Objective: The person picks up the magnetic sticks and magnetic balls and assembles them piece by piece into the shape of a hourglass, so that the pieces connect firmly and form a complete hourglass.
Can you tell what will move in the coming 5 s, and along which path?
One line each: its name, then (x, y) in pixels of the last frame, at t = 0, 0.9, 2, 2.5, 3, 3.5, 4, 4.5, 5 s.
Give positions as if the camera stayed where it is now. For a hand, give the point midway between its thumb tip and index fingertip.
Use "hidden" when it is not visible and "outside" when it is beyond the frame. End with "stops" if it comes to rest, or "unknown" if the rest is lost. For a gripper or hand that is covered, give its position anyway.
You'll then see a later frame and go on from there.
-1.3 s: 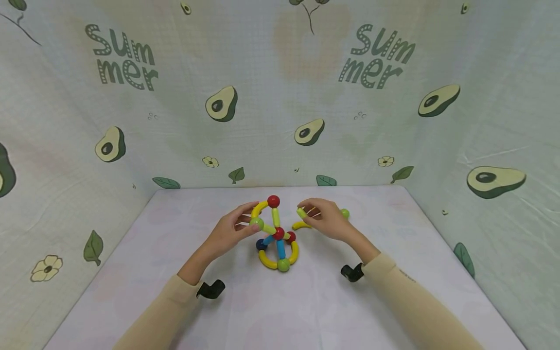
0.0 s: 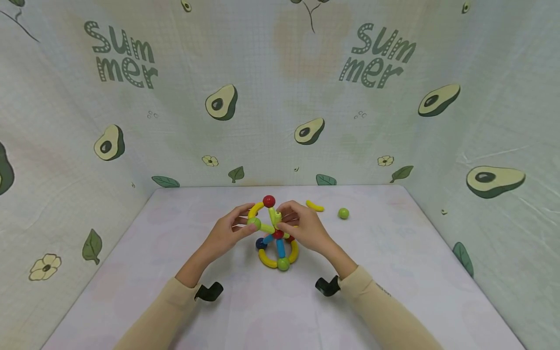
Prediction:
green magnetic ball: (343, 213) hidden (344, 215) (336, 212) (302, 203) (281, 206) stops
right hand: (278, 221) (316, 215) (345, 218) (337, 214) (302, 207) (280, 209) (277, 212) (278, 212) (292, 211)

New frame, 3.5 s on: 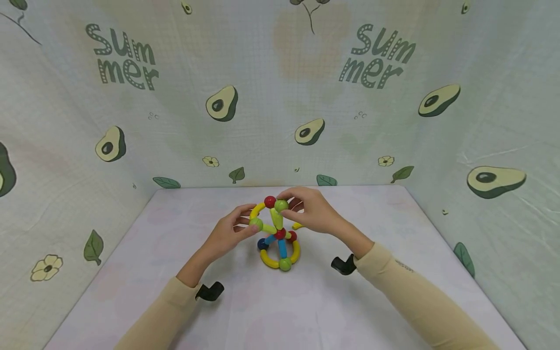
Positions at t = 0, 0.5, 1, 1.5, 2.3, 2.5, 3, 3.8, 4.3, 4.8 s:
yellow curved magnetic stick: (298, 226) (298, 226) (298, 226) (298, 226) (302, 223) (301, 223) (302, 225) (302, 207) (286, 188) (276, 184)
right hand: (280, 210) (277, 212) (278, 212) (293, 212) (301, 224) (301, 225) (303, 228) (304, 211) (286, 191) (276, 187)

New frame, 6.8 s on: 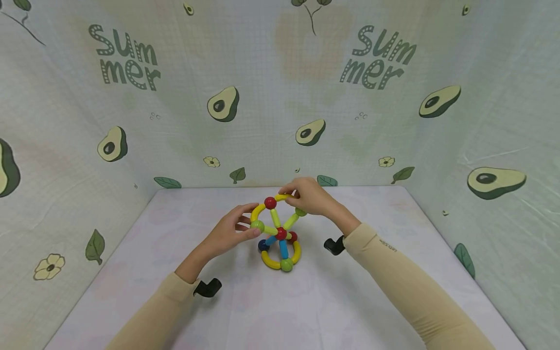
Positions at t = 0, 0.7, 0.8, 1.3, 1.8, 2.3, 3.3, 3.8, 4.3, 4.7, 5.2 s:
green magnetic ball: (301, 211) (302, 209) (301, 209) (301, 207) (297, 203) (296, 202) stops
left hand: (260, 219) (261, 217) (261, 218) (263, 221) (264, 220) (262, 218) (267, 219) stops
right hand: (282, 199) (288, 206) (291, 207) (294, 205) (290, 203) (289, 203) (286, 203) (287, 204) (297, 201) (315, 205) (317, 210)

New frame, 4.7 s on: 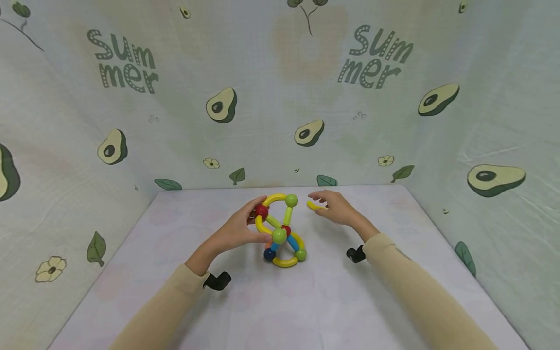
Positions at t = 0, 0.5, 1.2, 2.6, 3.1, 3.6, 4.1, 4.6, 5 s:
yellow curved magnetic stick: (313, 206) (315, 208) (315, 219) (315, 205) (309, 206) (306, 209) (305, 212) stops
right hand: (314, 205) (317, 210) (317, 221) (317, 205) (309, 205) (305, 208) stops

